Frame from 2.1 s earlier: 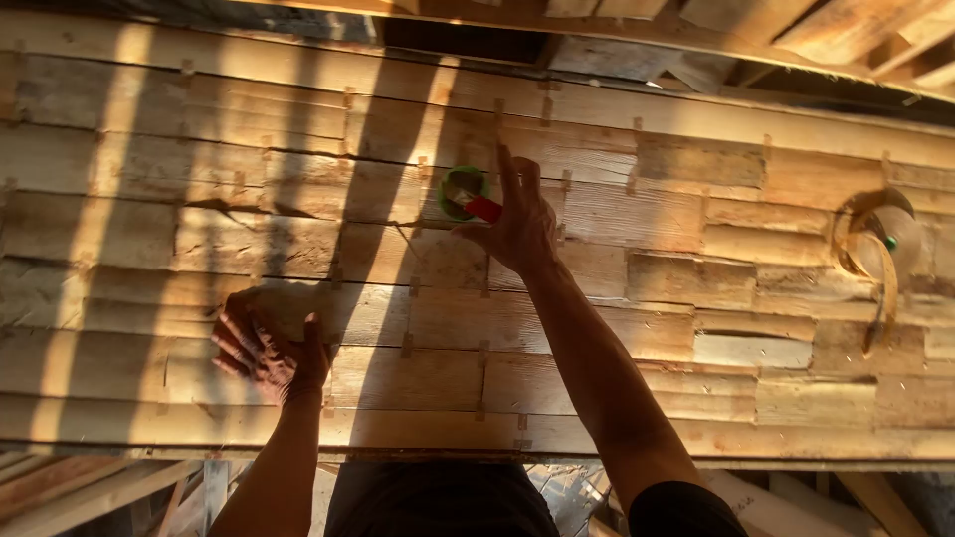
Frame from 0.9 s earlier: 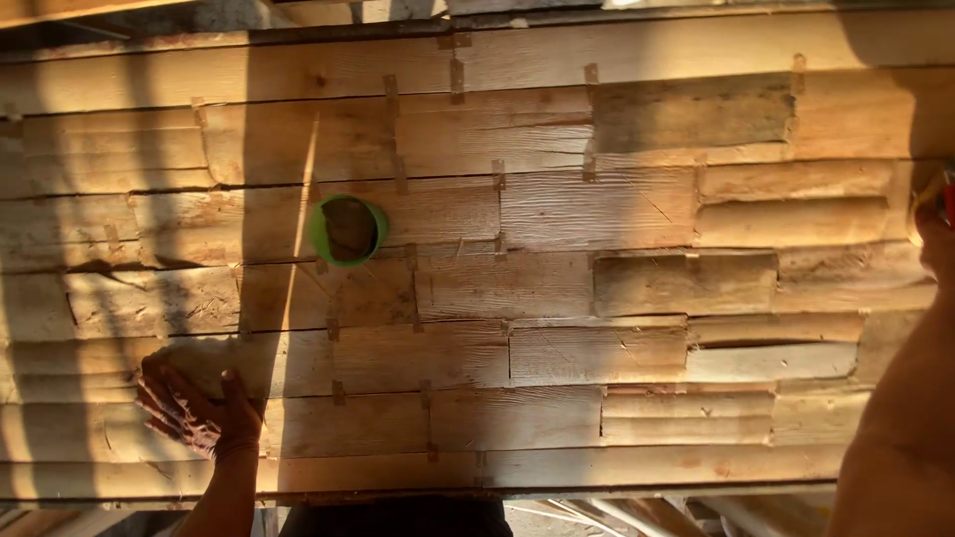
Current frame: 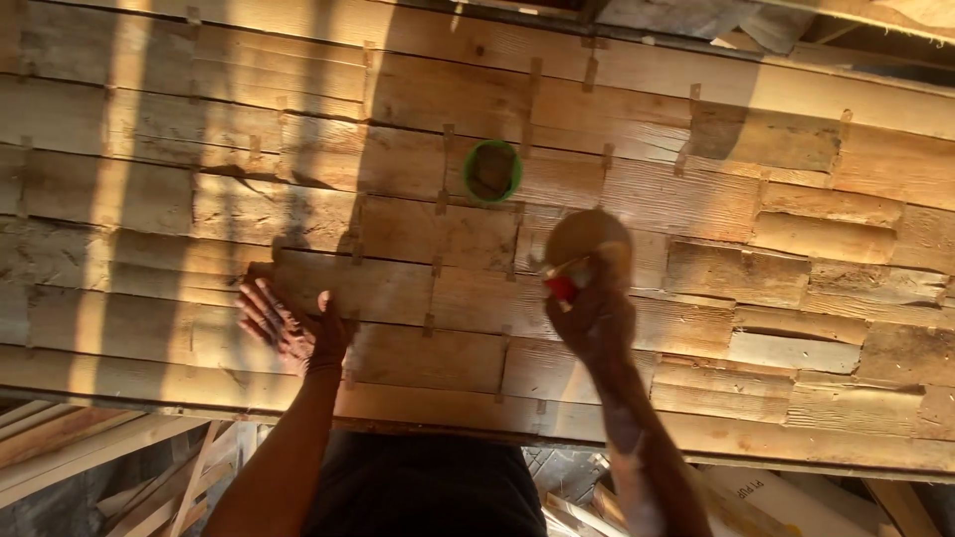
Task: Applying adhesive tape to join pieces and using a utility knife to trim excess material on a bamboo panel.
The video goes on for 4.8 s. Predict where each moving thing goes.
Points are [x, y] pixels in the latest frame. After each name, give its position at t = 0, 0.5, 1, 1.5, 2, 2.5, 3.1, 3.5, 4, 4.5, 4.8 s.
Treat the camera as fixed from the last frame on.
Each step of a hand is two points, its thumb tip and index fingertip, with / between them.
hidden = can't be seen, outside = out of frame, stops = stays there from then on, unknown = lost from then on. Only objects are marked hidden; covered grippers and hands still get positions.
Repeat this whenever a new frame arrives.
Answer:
red utility knife: [561, 286] [404, 271] [396, 299] [470, 353] [471, 421] [451, 362] [410, 319] [417, 309] [429, 314] stops
roll of brown paper tape: [589, 249] [448, 259] [435, 260] [421, 256] stops
left hand: [327, 283]/[259, 273] [326, 327]/[286, 296] [305, 330]/[288, 304] [355, 269]/[354, 257] [443, 171]/[449, 159] [425, 220]/[428, 206] [403, 292]/[415, 264] [410, 289]/[424, 262] [416, 300]/[415, 258] [417, 296]/[422, 271] [407, 287]/[417, 262]
right hand: [555, 294]/[601, 248] [405, 282]/[436, 256] [394, 297]/[405, 295] [458, 351]/[472, 329] [456, 416]/[472, 394] [450, 377]/[458, 354] [432, 324]/[418, 311] [444, 315]/[427, 300] [450, 324]/[438, 301] stops

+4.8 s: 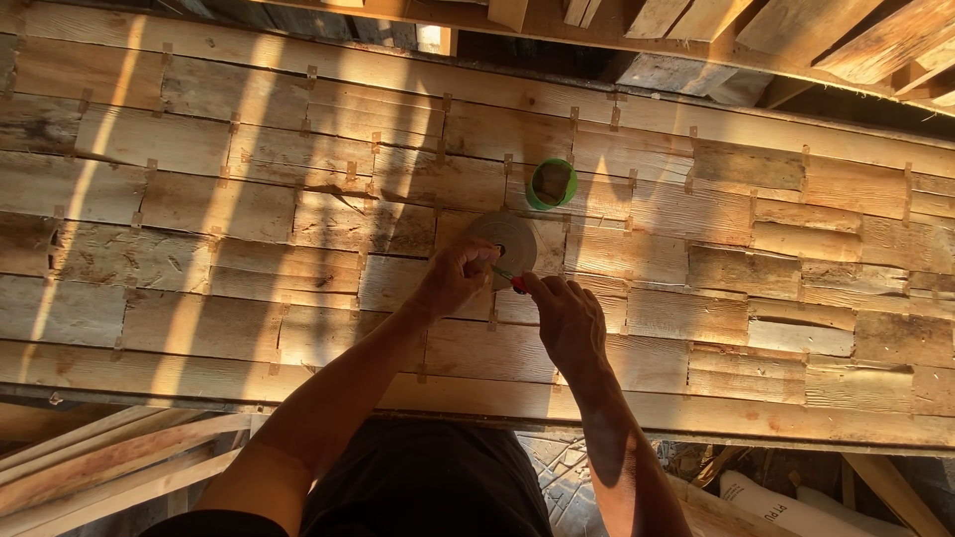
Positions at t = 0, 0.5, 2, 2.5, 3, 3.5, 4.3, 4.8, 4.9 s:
red utility knife: [518, 282] [518, 277] [568, 278] stops
short strip of brown tape: hidden hidden [545, 206] [553, 188] [554, 186] [557, 184] stops
left hand: [485, 276]/[494, 254] [484, 277]/[498, 255] [536, 213]/[542, 186] [546, 183]/[522, 169] [543, 185]/[522, 178] [547, 178]/[520, 177] [549, 177]/[543, 180] stops
right hand: [536, 292]/[522, 275] [536, 285]/[523, 269] [551, 215]/[552, 213] [558, 186]/[562, 191] [559, 183]/[567, 190] [565, 182]/[570, 189] [572, 178]/[576, 166] [563, 174]/[564, 172] [558, 174]/[563, 173]

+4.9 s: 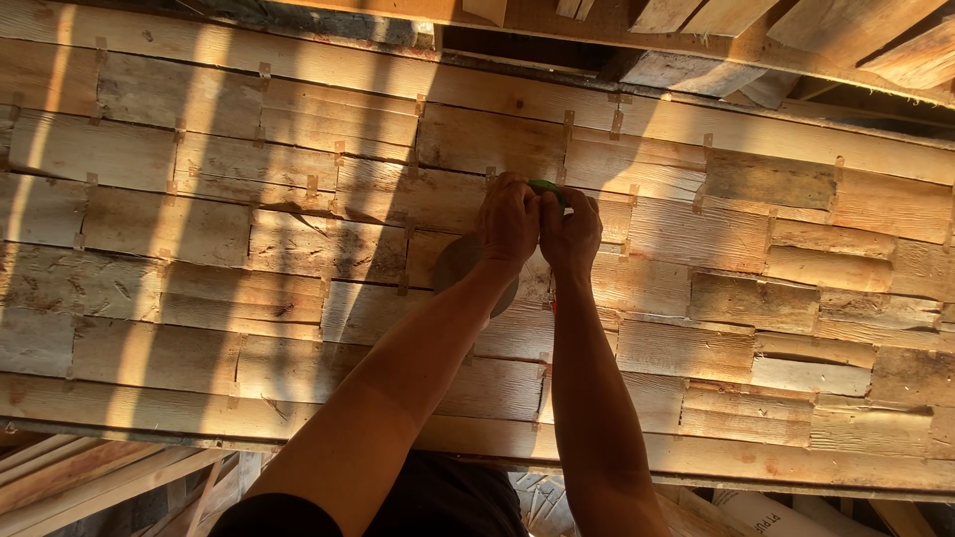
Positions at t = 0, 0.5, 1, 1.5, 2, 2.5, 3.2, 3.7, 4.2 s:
short strip of brown tape: [546, 198] [548, 190] [388, 275] [210, 316] [180, 348] [170, 338] [152, 334] [175, 346] [225, 357]
left hand: [536, 198]/[529, 201] [519, 202]/[512, 206] [387, 274]/[381, 280] [195, 318]/[194, 310] [16, 245]/outside outside [9, 232]/outside [109, 241]/[71, 204] [119, 251]/[66, 213]
right hand: [550, 196]/[556, 192] [560, 195]/[572, 186] [390, 273]/[396, 269] [218, 307]/[228, 309] [176, 342]/[186, 345] [167, 334]/[180, 335] [151, 330]/[162, 330] [173, 344]/[185, 345] [224, 357]/[235, 357]

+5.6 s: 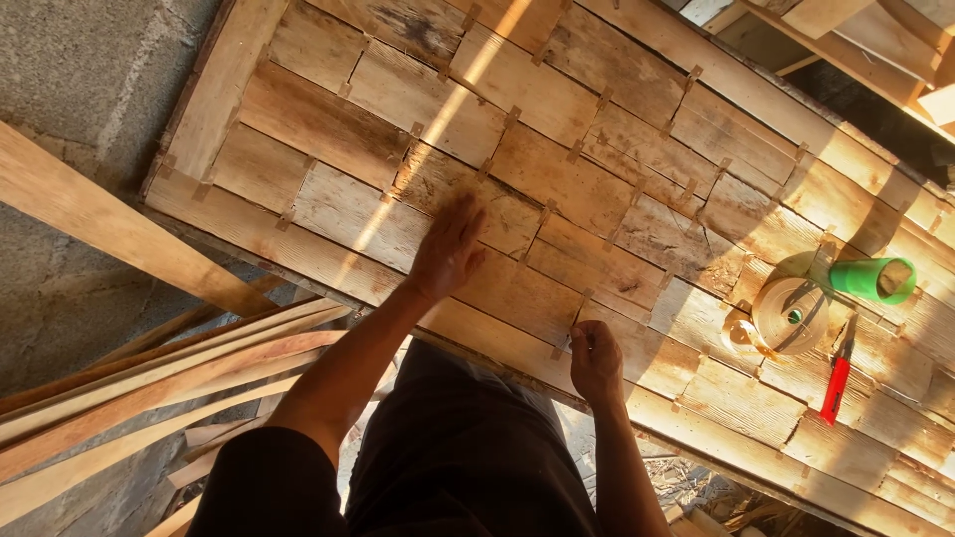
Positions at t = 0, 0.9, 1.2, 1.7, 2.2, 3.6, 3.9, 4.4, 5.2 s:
short strip of brown tape: [571, 328] [573, 339] [569, 335] [586, 345] [618, 348] [591, 358] [558, 363] [557, 331] [526, 235]
left hand: [489, 251]/[485, 205] [491, 124]/[471, 62] [503, 139]/[481, 70] [578, 241]/[586, 192] [575, 286]/[580, 235] [458, 327]/[431, 284] [458, 343]/[435, 294] [524, 304]/[521, 251] [523, 286]/[527, 252]
right hand: [576, 329]/[577, 330] [578, 338]/[579, 340] [576, 337]/[578, 339] [592, 349]/[592, 349] [622, 356]/[621, 357] [599, 358]/[596, 357] [564, 364]/[563, 363] [557, 328]/[560, 330] [532, 223]/[527, 222]

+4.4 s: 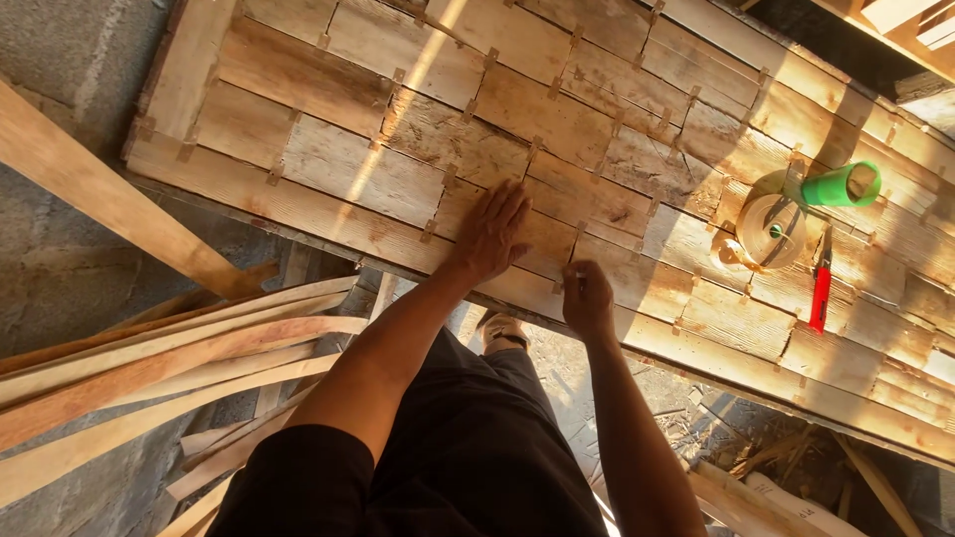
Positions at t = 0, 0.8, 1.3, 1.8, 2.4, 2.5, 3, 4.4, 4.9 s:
red utility knife: [822, 288] [822, 288] [822, 288] [822, 288] [822, 288] [822, 288] [822, 288] [822, 288] [799, 290]
short strip of brown tape: [567, 272] [529, 180] [525, 177] [526, 175] [520, 179] [521, 179] [523, 189] hidden hidden
left hand: [533, 248]/[526, 196] [530, 230]/[532, 195] [528, 232]/[530, 199] [526, 229]/[529, 198] [523, 231]/[526, 200] [523, 232]/[527, 201] [523, 239]/[513, 197] [527, 300]/[502, 247] [570, 316]/[544, 265]
right hand: [567, 268]/[570, 270] [533, 169]/[529, 169] [529, 170]/[525, 171] [538, 163]/[524, 167] [528, 151]/[539, 146] [529, 153]/[539, 148] [530, 201]/[543, 160] [730, 358]/[765, 354] [777, 313]/[795, 311]

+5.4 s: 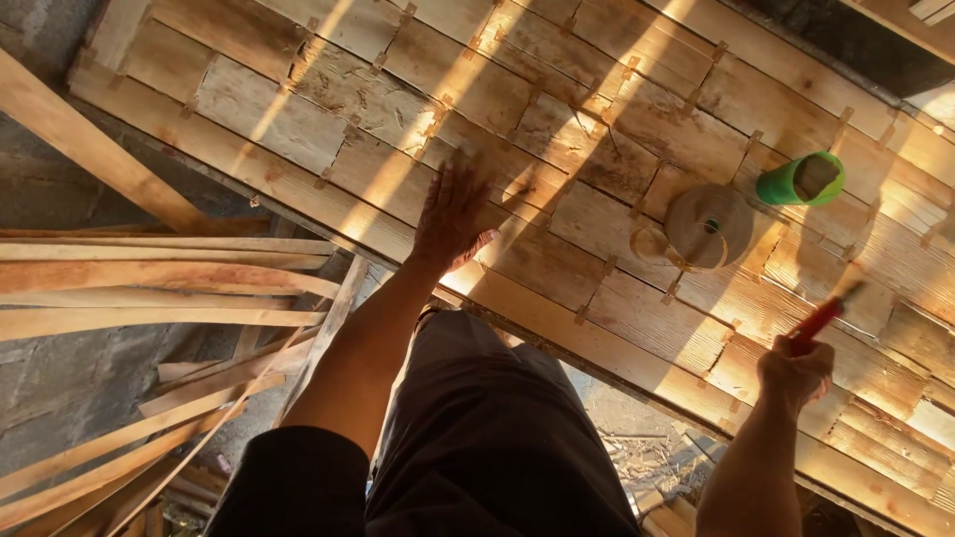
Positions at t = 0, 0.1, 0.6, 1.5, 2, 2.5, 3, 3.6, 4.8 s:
red utility knife: [819, 318] [836, 329] [550, 232] [484, 214] [502, 235] [494, 232] [495, 237] [535, 181] [568, 179]
left hand: [506, 231]/[490, 173] [503, 235]/[489, 176] [453, 292]/[456, 243] [443, 297]/[445, 256] [445, 290]/[445, 241] [442, 291]/[444, 244] [431, 275]/[433, 246] [467, 252]/[474, 206] [470, 264]/[471, 206]
right hand: [777, 337]/[802, 345] [778, 332]/[807, 336] [525, 245]/[526, 238] [467, 226]/[469, 223] [486, 240]/[484, 233] [480, 241]/[482, 238] [484, 243]/[489, 243] [524, 184]/[527, 186] [549, 182]/[554, 179]

